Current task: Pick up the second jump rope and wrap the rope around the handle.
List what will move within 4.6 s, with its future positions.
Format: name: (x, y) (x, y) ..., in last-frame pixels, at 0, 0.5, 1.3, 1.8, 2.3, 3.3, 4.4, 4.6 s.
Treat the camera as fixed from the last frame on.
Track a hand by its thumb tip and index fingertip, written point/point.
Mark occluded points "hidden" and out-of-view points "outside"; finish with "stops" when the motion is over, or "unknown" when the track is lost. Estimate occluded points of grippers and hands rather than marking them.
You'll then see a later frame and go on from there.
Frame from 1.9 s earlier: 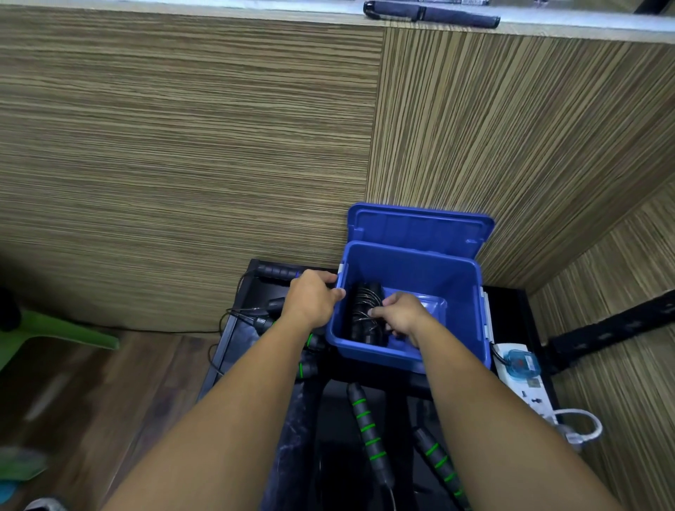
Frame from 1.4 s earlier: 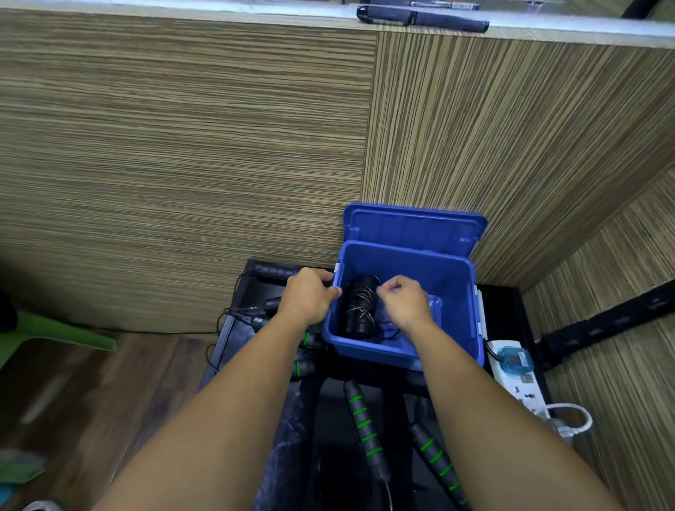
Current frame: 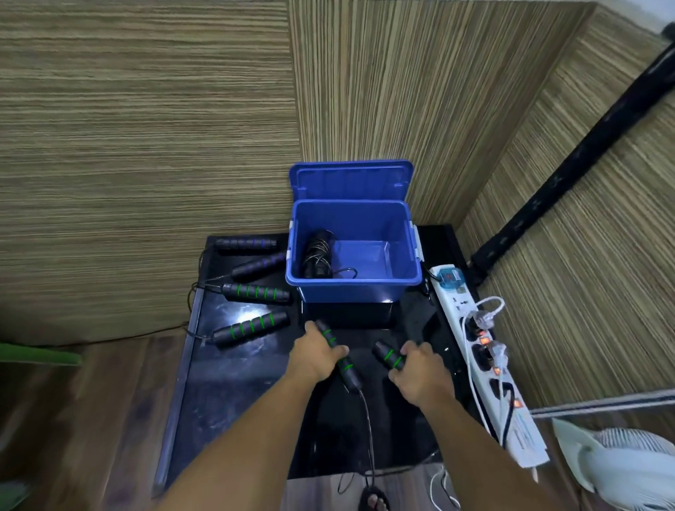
jump rope with green-striped handles: (364, 358) (365, 338) (353, 193) (374, 208) (360, 167) (340, 156) outside outside
left hand: (346, 348)/(320, 339) (360, 335)/(349, 319) (323, 182)/(294, 177) (308, 218)/(362, 124) (307, 196)/(311, 108) (305, 214)/(270, 111) outside outside
right hand: (393, 369)/(401, 353) (379, 324)/(383, 323) (344, 259)/(378, 183) (398, 257)/(386, 157) (457, 144)/(436, 157) (426, 183)/(408, 99) (346, 250)/(312, 280) (373, 245)/(369, 275)

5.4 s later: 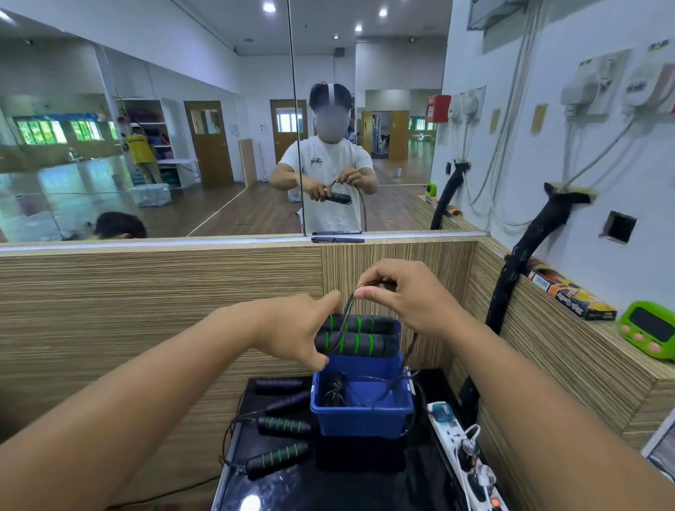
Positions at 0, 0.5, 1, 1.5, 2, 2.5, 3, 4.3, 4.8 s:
jump rope with green-striped handles: (350, 335) (367, 322) (366, 282) (367, 276) (334, 307) (372, 314) (342, 282) (334, 243) (318, 245)
left hand: (323, 360)/(328, 318) (346, 349)/(357, 292) (362, 309)/(371, 257) (358, 299)/(363, 254) (320, 329)/(335, 292) (350, 340)/(376, 278) (332, 302)/(345, 258) (335, 261)/(330, 221) (321, 262)/(314, 227)
right hand: (356, 293)/(358, 292) (376, 291)/(376, 291) (363, 294)/(364, 312) (362, 298)/(358, 310) (368, 292)/(367, 304) (382, 302)/(381, 305) (363, 336)/(364, 345) (367, 350)/(371, 349) (383, 373)/(378, 365)

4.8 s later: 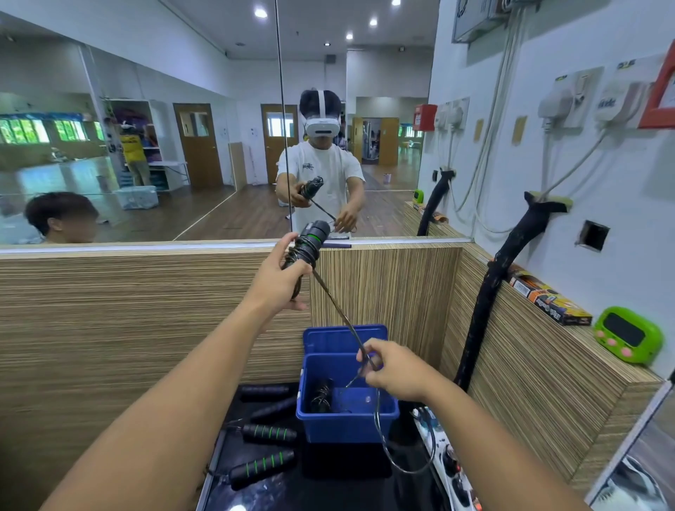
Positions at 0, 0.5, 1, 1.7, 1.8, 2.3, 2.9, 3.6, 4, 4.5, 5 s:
jump rope with green-striped handles: (304, 251) (326, 252) (343, 247) (307, 240) (296, 252) (316, 327) (333, 286) (327, 356) (327, 307) (315, 283) (290, 295)
left hand: (306, 268)/(300, 233) (325, 269)/(331, 232) (336, 260)/(348, 228) (299, 253)/(308, 223) (292, 266)/(298, 233) (297, 349)/(303, 308) (317, 313)/(329, 250) (305, 369)/(343, 334) (308, 337)/(324, 283) (308, 304)/(316, 266) (291, 311)/(288, 278)
right hand: (368, 379)/(362, 371) (355, 346)/(361, 348) (357, 305)/(386, 272) (330, 301)/(321, 302) (324, 303)/(318, 310) (326, 298)/(329, 297) (327, 314)/(325, 330) (343, 303)/(348, 308) (337, 314)/(336, 317) (340, 363)/(336, 354) (344, 332)/(370, 347)

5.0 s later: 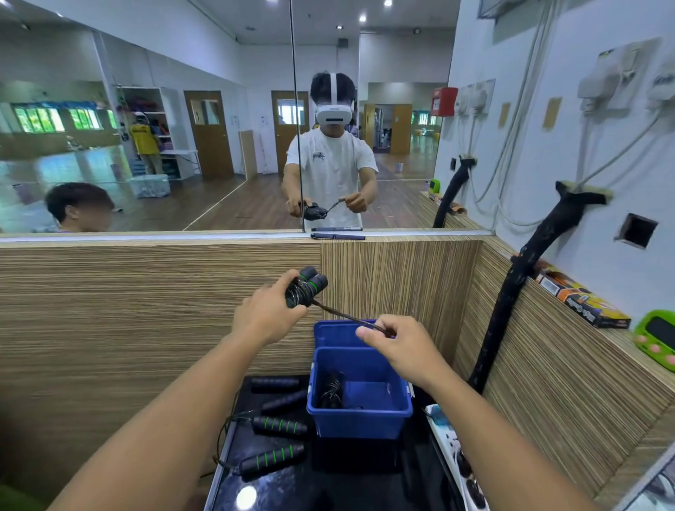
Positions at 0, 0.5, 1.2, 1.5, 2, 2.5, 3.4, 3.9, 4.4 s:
jump rope with green-striped handles: (302, 290) (328, 343) (351, 318) (322, 298) (315, 299) (311, 286) (308, 288) (323, 308) (335, 324)
left hand: (303, 306)/(299, 271) (316, 361)/(337, 324) (339, 350)/(347, 291) (322, 312)/(328, 304) (322, 303)/(324, 299) (315, 289)/(314, 286) (311, 288)/(307, 286) (338, 312)/(309, 311) (347, 329)/(339, 317)
right hand: (359, 331)/(386, 347) (361, 297)/(354, 302) (372, 327)/(373, 346) (351, 326)/(349, 333) (341, 351)/(343, 363) (341, 353)/(343, 356) (342, 346)/(350, 341) (348, 312)/(362, 300) (358, 296)/(370, 284)

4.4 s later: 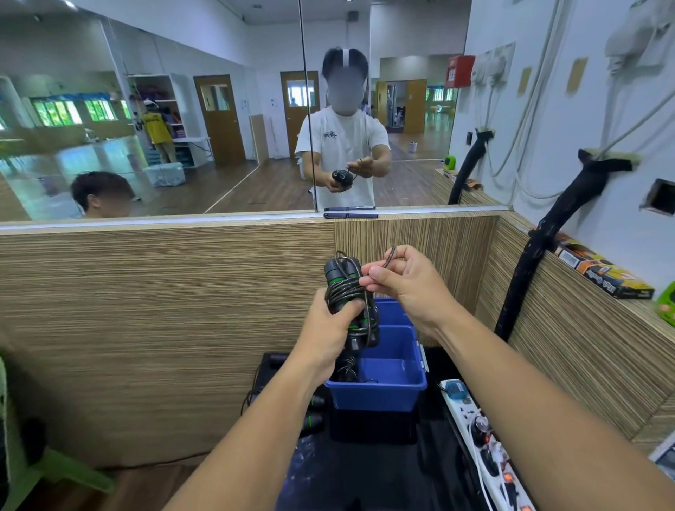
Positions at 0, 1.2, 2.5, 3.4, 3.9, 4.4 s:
jump rope with green-striped handles: (349, 297) (313, 304) (315, 293) (336, 311) (339, 322) (348, 339)
left hand: (360, 302)/(353, 291) (323, 301)/(327, 300) (338, 289)/(316, 291) (343, 311)/(341, 298) (323, 305)/(341, 318) (342, 325)/(335, 329)
right hand: (371, 270)/(382, 258) (353, 314)/(356, 252) (346, 298)/(360, 287) (352, 294)/(336, 309) (350, 304)/(344, 315) (348, 325)/(361, 327)

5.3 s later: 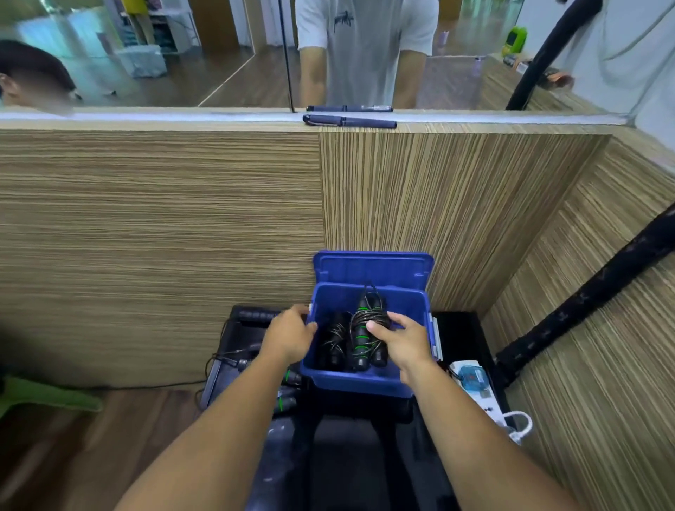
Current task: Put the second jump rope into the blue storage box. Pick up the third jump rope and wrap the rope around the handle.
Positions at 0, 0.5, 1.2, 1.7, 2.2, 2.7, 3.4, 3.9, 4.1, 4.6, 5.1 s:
jump rope with green-striped handles: (368, 330) (368, 337) (361, 346) (360, 346) (366, 345) stops
jump rope with green-striped handles: (287, 391) (287, 391) (287, 391) (287, 391) (287, 391) (262, 394) (250, 384) (242, 350) (230, 342) (233, 290) (339, 213)
left hand: (314, 325)/(310, 316) (312, 325)/(311, 313) (311, 324)/(310, 311) (311, 327)/(307, 314) (266, 366)/(268, 359) (260, 376)/(268, 356) (252, 382)/(252, 376) (244, 355)/(242, 346) (239, 345)/(249, 332) (261, 271)/(271, 267) (359, 177)/(371, 213)
right hand: (365, 326)/(381, 318) (359, 338)/(376, 327) (354, 344)/(377, 330) (368, 332)/(377, 332) (346, 356)/(344, 364) (279, 400)/(281, 423) (272, 374)/(281, 374) (264, 325)/(271, 326) (257, 308)/(268, 304) (286, 269)/(280, 275) (384, 254)/(355, 276)

